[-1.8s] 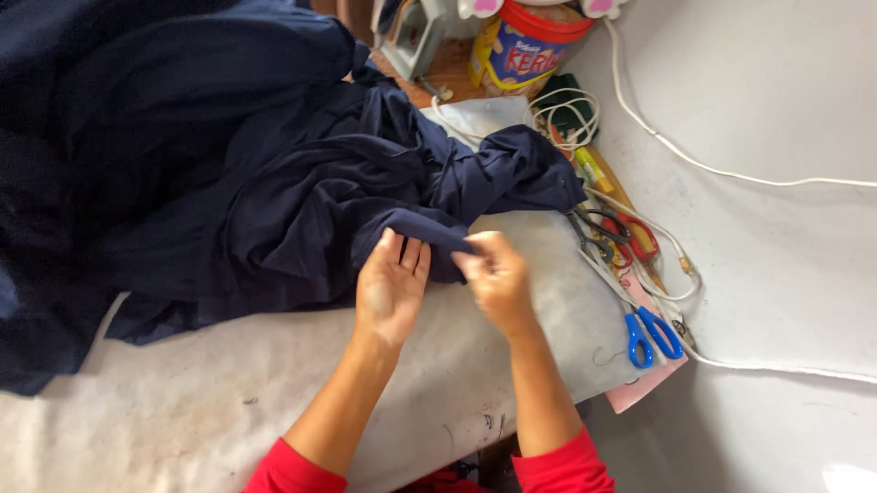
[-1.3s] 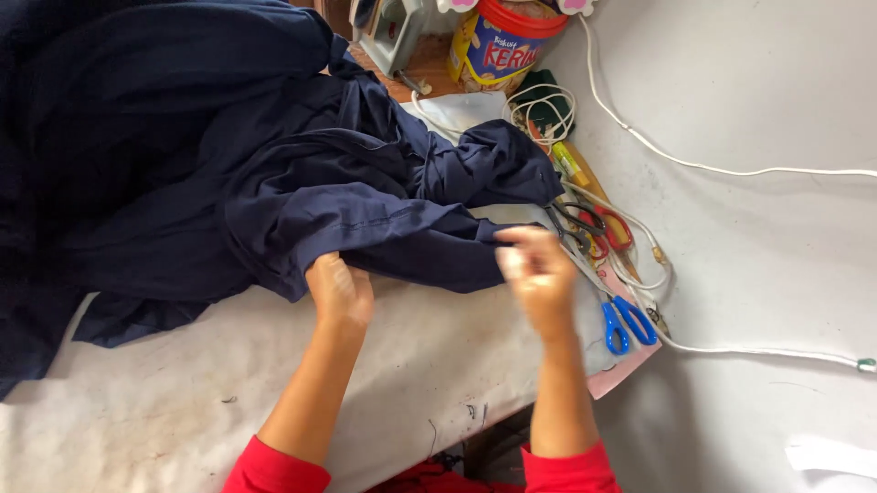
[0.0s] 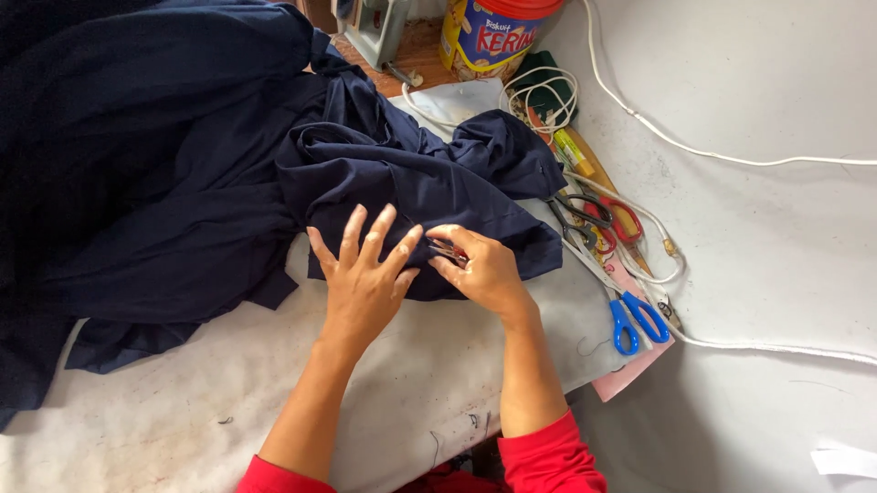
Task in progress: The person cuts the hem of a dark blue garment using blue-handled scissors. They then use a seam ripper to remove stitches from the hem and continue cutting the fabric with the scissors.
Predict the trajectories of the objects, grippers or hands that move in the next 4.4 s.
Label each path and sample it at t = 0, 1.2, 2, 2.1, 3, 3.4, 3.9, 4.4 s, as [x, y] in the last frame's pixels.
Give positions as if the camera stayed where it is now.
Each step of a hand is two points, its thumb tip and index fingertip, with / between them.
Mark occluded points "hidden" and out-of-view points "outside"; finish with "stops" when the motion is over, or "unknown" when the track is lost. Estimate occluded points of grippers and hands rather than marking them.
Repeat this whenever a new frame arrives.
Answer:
dark blue garment: [295, 185] [278, 196] [295, 193] [296, 191] [321, 135] [306, 178] [296, 181] [303, 172]
small red and black thread snips: [448, 252] [523, 216] [550, 253] [544, 262] [637, 227] [531, 247] [569, 258] [569, 258]
left hand: [411, 262]/[417, 234] [149, 257]/[139, 234] [185, 253]/[207, 226] [188, 254]/[207, 242] [167, 30]/[180, 25] [329, 232]/[307, 230] [407, 267]/[413, 289] [366, 237]/[394, 232]
right hand: [434, 261]/[429, 235] [521, 233]/[511, 225] [534, 262]/[550, 250] [524, 274]/[542, 265] [604, 245]/[626, 242] [516, 253]/[525, 247] [486, 325]/[482, 305] [432, 327]/[437, 327]

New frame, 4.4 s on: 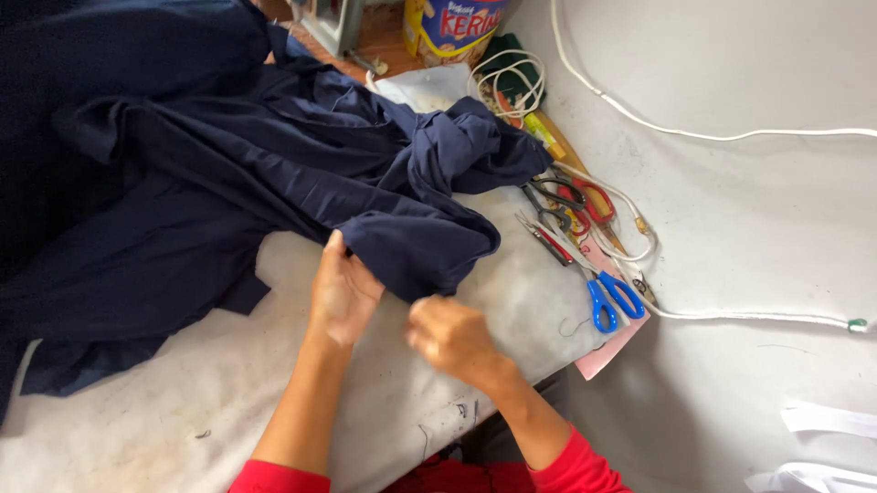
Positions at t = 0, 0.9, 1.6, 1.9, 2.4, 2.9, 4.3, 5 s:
dark blue garment: [267, 171] [264, 181] [265, 180] [268, 177] [272, 179] [278, 179] [261, 179] [249, 176]
blue-handled scissors: [598, 275] [598, 275] [598, 275] [591, 278] [595, 284] [602, 291] [402, 274] [411, 275]
left hand: [340, 235]/[368, 228] [384, 261]/[389, 260] [400, 268]/[389, 270] [369, 251]/[370, 242] [309, 238]/[304, 222] [374, 255]/[383, 251] [330, 233]/[322, 211] [338, 231]/[323, 197]
right hand: [414, 321]/[419, 321] [439, 300]/[434, 301] [451, 355]/[445, 365] [581, 300]/[595, 283] [594, 310]/[603, 295] [611, 325]/[625, 302] [400, 319]/[430, 297] [433, 316]/[446, 296]

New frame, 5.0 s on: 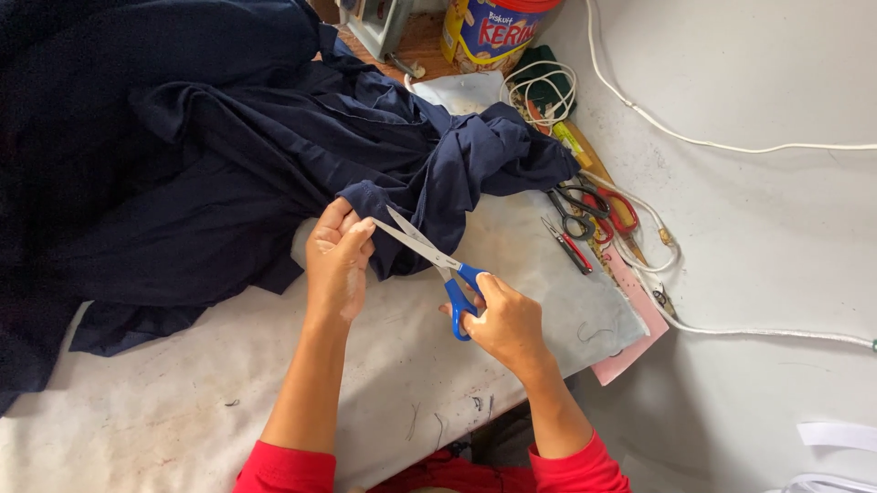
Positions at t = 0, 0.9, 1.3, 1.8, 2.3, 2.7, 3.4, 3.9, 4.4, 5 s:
blue-handled scissors: [444, 263] [457, 262] [423, 241] [426, 245] [437, 247] [436, 242] stops
left hand: [373, 219]/[360, 186] [390, 225]/[369, 190] [374, 220]/[347, 183] [372, 218]/[346, 181] [369, 220]/[349, 189] [378, 217]/[361, 186] [378, 217]/[356, 182] [378, 217]/[359, 184] [382, 218]/[362, 185] [395, 221]/[367, 182]
right hand: [456, 309]/[469, 291] [469, 300]/[481, 295] [444, 281]/[450, 270] [435, 284]/[451, 277] [454, 288]/[461, 284] [444, 279]/[462, 279] [451, 279]/[466, 278] [462, 274]/[469, 274] stops

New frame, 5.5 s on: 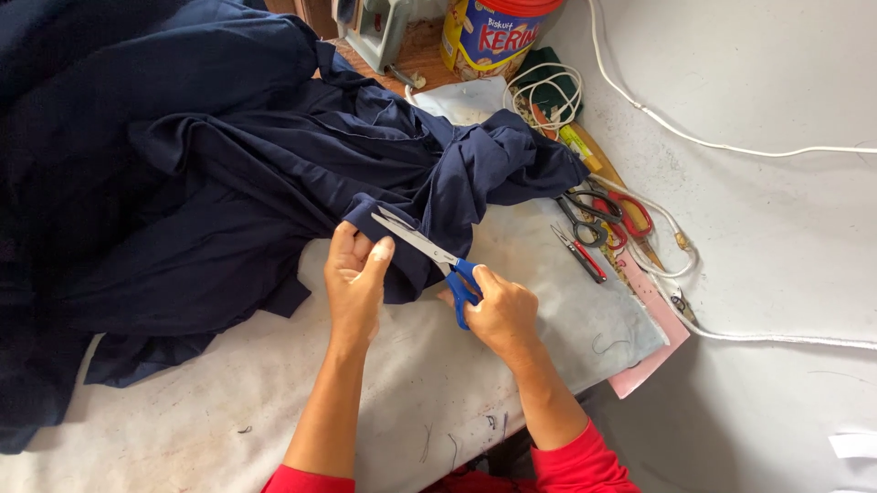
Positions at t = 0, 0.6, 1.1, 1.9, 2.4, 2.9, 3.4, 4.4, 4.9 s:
left hand: [389, 240]/[368, 205] [407, 250]/[382, 213] [413, 258]/[380, 209] [402, 252]/[376, 212] [388, 240]/[372, 205] [409, 255]/[377, 212] [393, 242]/[380, 210] [392, 244]/[366, 203] [406, 250]/[371, 202]

